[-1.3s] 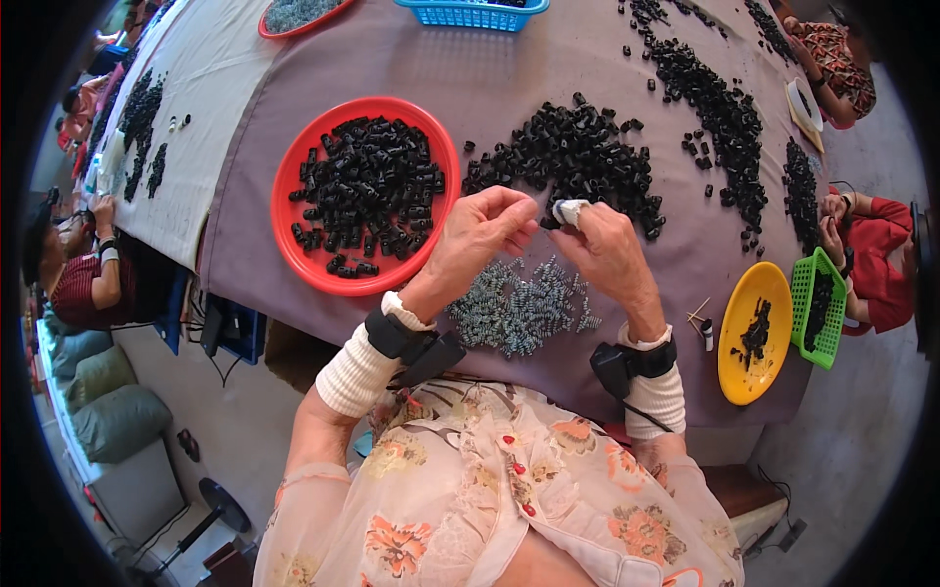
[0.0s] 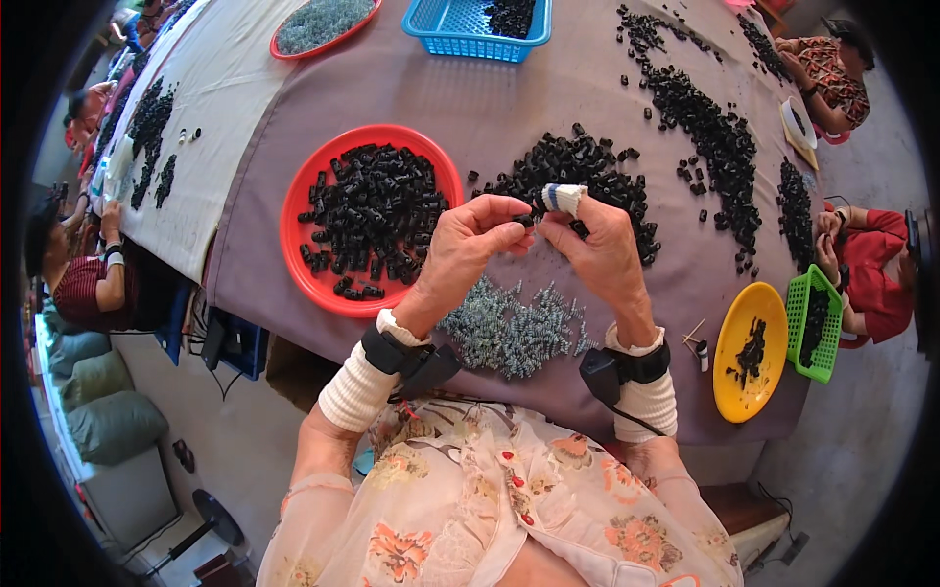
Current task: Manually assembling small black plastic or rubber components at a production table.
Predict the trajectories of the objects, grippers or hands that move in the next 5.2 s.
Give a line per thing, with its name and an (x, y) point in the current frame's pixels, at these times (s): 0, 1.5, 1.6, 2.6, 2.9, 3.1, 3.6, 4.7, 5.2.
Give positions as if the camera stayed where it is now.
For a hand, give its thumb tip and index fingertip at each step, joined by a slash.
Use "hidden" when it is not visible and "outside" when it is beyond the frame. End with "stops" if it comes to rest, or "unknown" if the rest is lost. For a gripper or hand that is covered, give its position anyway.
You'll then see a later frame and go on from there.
small black plastic socket: (526, 222) (506, 192) (504, 191) (531, 197) (538, 195) (542, 190) (562, 176) stops
small black plastic cap: hidden hidden hidden hidden (552, 200) (557, 199) (577, 173) stops
left hand: (518, 226)/(527, 208) (507, 203)/(511, 190) (505, 202)/(510, 189) (523, 203)/(533, 191) (534, 203)/(538, 186) (539, 198)/(542, 181) (565, 183)/(566, 163) (559, 191)/(563, 169) (559, 192)/(564, 170)
right hand: (547, 225)/(548, 202) (555, 207)/(565, 202) (553, 207)/(563, 204) (538, 219)/(555, 196) (553, 210)/(562, 198) (560, 208)/(571, 192) (578, 183)/(591, 168) (583, 188)/(590, 170) (581, 190)/(593, 171)

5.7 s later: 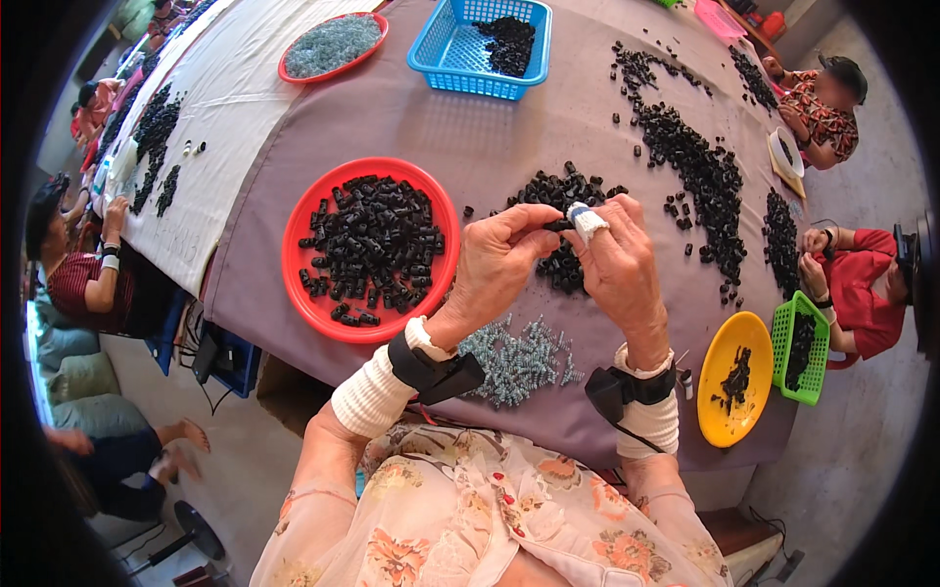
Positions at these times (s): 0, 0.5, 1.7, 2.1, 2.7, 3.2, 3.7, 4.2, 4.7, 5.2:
small black plastic cap: (567, 225) (563, 220) (553, 239) hidden hidden hidden hidden hidden hidden hidden
left hand: (547, 236)/(554, 216) (543, 235)/(551, 214) (537, 242)/(544, 230) (533, 226)/(547, 230) (532, 224)/(550, 240) (526, 218)/(545, 246) (526, 240)/(541, 258) (375, 208)/(400, 214) (464, 235)/(476, 237) (466, 236)/(477, 238)
right hand: (569, 234)/(578, 218) (565, 233)/(573, 213) (552, 251)/(561, 235) (542, 243)/(561, 220) (539, 246)/(562, 231) (534, 251)/(558, 237) (525, 260)/(545, 240) (568, 250)/(580, 239) (521, 271)/(530, 266) (534, 260)/(539, 257)

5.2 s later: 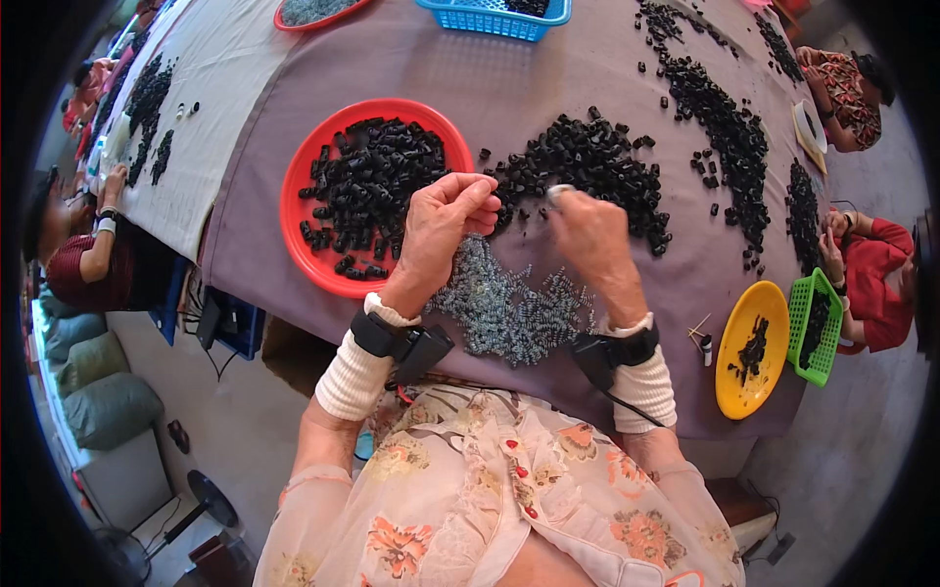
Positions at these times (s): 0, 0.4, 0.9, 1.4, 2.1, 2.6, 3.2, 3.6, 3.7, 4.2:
small black plastic socket: hidden hidden hidden hidden (537, 186) (485, 187) (527, 223) (531, 227) (530, 225) (526, 220)
left hand: (484, 181)/(496, 183) (539, 205)/(540, 200) (550, 216)/(542, 207) (559, 208)/(557, 197) (529, 190)/(534, 178) (482, 187)/(488, 176) (537, 234)/(542, 220) (546, 240)/(546, 234) (547, 238)/(547, 234) (543, 227)/(546, 222)
right hand: (556, 209)/(561, 206) (596, 224)/(604, 214) (590, 229)/(597, 221) (587, 234)/(593, 226) (553, 200)/(561, 188) (543, 267)/(536, 264) (562, 241)/(563, 231) (561, 241)/(560, 230) (564, 236)/(563, 222) (559, 232)/(561, 222)

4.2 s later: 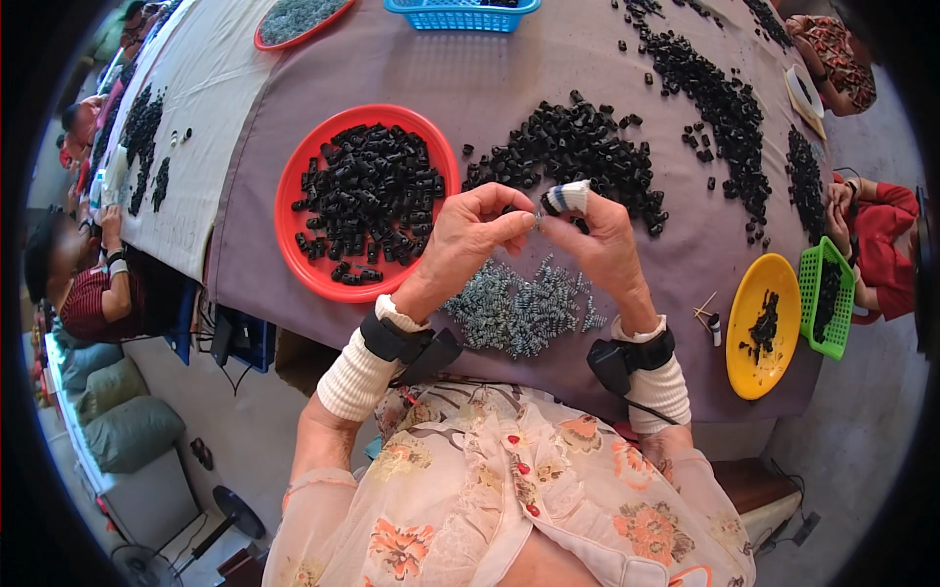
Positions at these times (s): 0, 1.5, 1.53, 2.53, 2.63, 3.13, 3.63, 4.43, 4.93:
small black plastic socket: (510, 211) (522, 213) (522, 213) (485, 174) (489, 180) (511, 190) (526, 170) (548, 175) (550, 176)
small black plastic cap: hidden hidden hidden hidden hidden (533, 203) (553, 176) (567, 170) (563, 174)
left hand: (528, 217)/(531, 211) (528, 229)/(529, 206) (527, 228)/(528, 206) (494, 188)/(498, 169) (498, 194)/(501, 175) (516, 197)/(522, 187) (535, 178)/(541, 166) (554, 185)/(552, 164) (546, 191)/(549, 168)
right hand: (546, 220)/(547, 211) (539, 215)/(540, 203) (540, 215)/(540, 203) (526, 218)/(533, 205) (525, 221)/(529, 209) (538, 217)/(552, 197) (555, 184)/(564, 171) (571, 177)/(582, 160) (570, 183)/(579, 164)

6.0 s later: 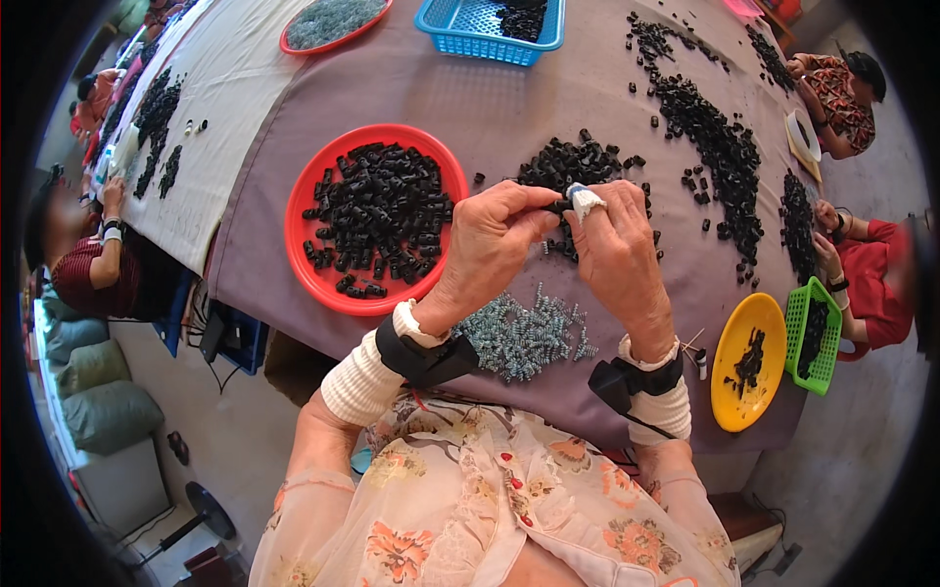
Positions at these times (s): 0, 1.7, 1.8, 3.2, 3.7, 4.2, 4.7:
left hand: (544, 218)/(552, 199) (543, 200)/(554, 210) (543, 201)/(554, 212) (549, 231)/(555, 242) (437, 186)/(455, 190) (330, 181)/(349, 188) (487, 212)/(495, 219)
right hand: (571, 219)/(578, 202) (550, 224)/(569, 203) (548, 226)/(569, 204) (545, 246)/(569, 232) (578, 217)/(600, 206) (610, 241)/(617, 231) (564, 258)/(576, 252)

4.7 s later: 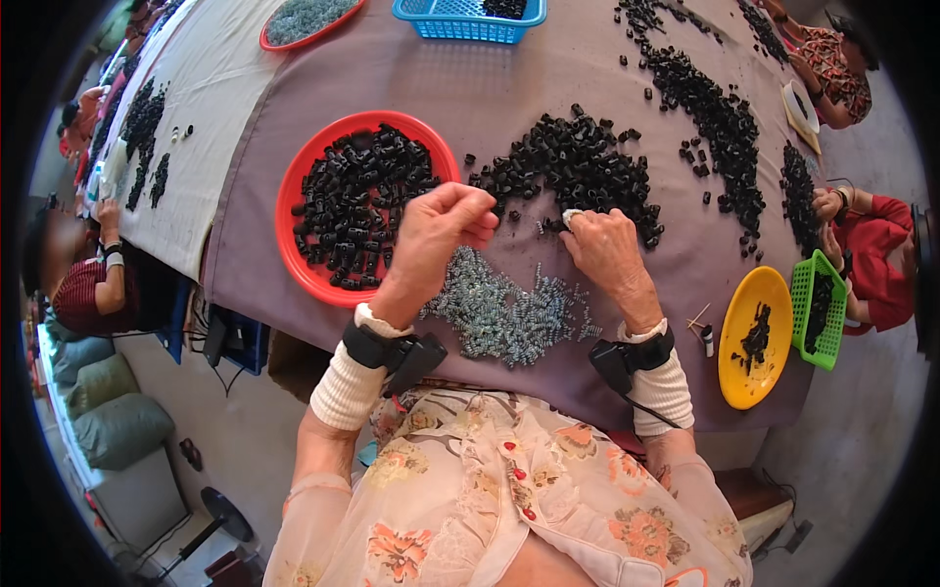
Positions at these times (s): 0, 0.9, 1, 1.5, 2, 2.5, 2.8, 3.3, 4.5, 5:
small black plastic socket: hidden (515, 207) (513, 211) (517, 209) (534, 215) (533, 211) (532, 204) (528, 204) (532, 196) (526, 182)
small metal spring: (540, 227) (540, 227) hidden hidden hidden hidden (539, 189) hidden hidden hidden
left hand: (479, 194)/(488, 200) (511, 203)/(510, 196) (504, 202)/(505, 194) (501, 209)/(509, 199) (519, 215)/(526, 204) (528, 221)/(534, 202) (527, 214)/(536, 193) (525, 216)/(531, 195) (525, 202)/(533, 188) (524, 192)/(527, 176)
right hand: (563, 237)/(574, 230) (551, 224)/(561, 217) (543, 230)/(553, 228) (547, 222)/(556, 215) (548, 218)/(552, 206) (553, 215)/(556, 200) (549, 205)/(554, 181) (543, 198)/(548, 179) (547, 223)/(550, 205) (547, 208)/(554, 193)

